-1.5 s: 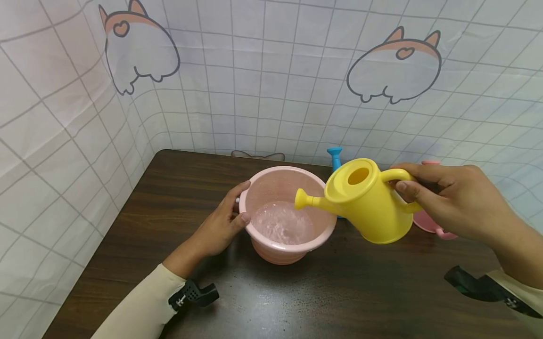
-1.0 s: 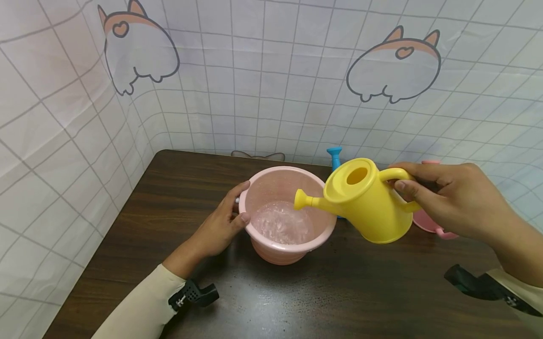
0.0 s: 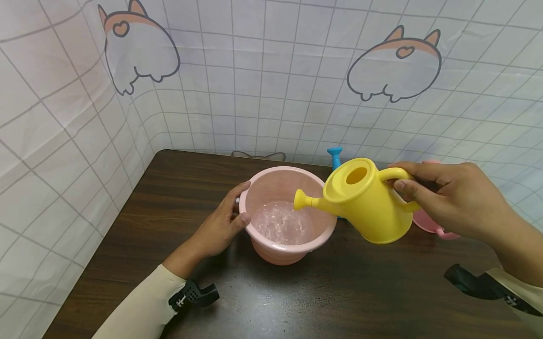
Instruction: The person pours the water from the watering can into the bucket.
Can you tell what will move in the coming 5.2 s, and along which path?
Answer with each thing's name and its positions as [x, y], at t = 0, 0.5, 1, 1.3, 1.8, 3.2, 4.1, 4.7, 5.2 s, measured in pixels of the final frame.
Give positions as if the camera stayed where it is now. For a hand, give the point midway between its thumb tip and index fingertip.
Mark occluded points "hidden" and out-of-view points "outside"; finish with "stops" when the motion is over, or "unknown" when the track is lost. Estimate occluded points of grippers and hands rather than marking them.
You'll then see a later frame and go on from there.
right hand: [385, 179] [385, 179] [386, 178] [385, 177] [384, 176] [386, 174] [380, 175] [379, 173] [378, 170]

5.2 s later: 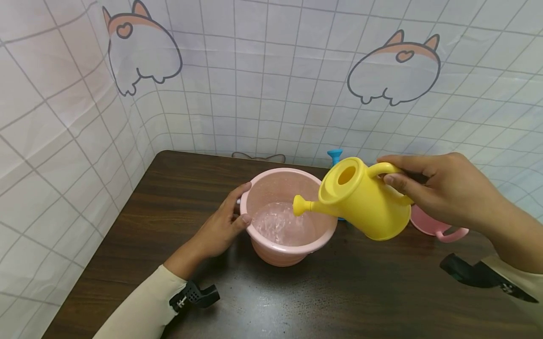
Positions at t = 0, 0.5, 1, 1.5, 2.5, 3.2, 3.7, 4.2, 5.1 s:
yellow watering can: [365, 199] [364, 197] [364, 197] [361, 196] [357, 194] [355, 192] [353, 190] [351, 189] [349, 187]
right hand: [378, 172] [378, 170] [374, 169] [369, 169] [355, 165] [345, 164] [338, 161] [327, 160] [323, 161]

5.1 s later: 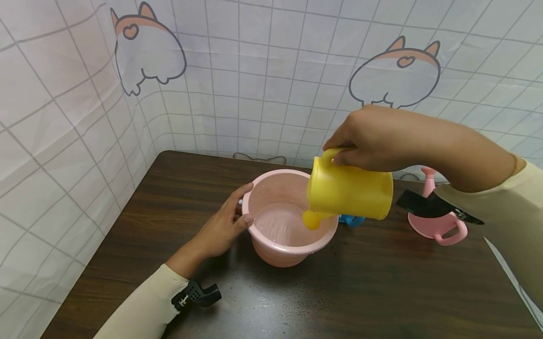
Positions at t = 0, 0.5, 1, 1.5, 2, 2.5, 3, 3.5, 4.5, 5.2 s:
yellow watering can: [350, 189] [364, 190] [383, 202] [391, 217] [393, 231] [425, 206] [417, 198] [404, 199] [400, 203] [400, 203]
right hand: [325, 163] [353, 163] [397, 178] [415, 209] [419, 237] [443, 222] [429, 212] [412, 210] [421, 215] [465, 220]

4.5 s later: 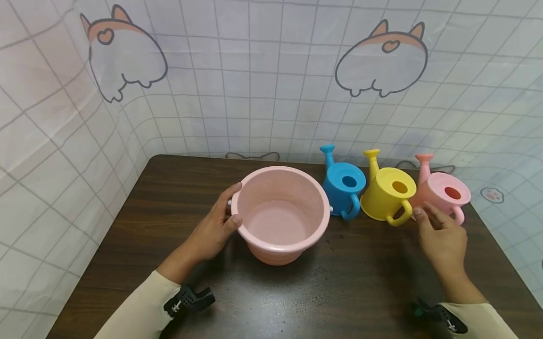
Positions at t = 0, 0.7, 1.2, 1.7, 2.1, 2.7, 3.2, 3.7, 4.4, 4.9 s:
pink watering can: [440, 197] [440, 197] [443, 199] [444, 199] [447, 200] [459, 197] [473, 193] [467, 191] [456, 189] [412, 205]
right hand: [415, 204] [461, 206] [444, 214] [442, 216] [447, 216] [465, 213] [479, 207] [479, 200] [453, 201] [426, 210]

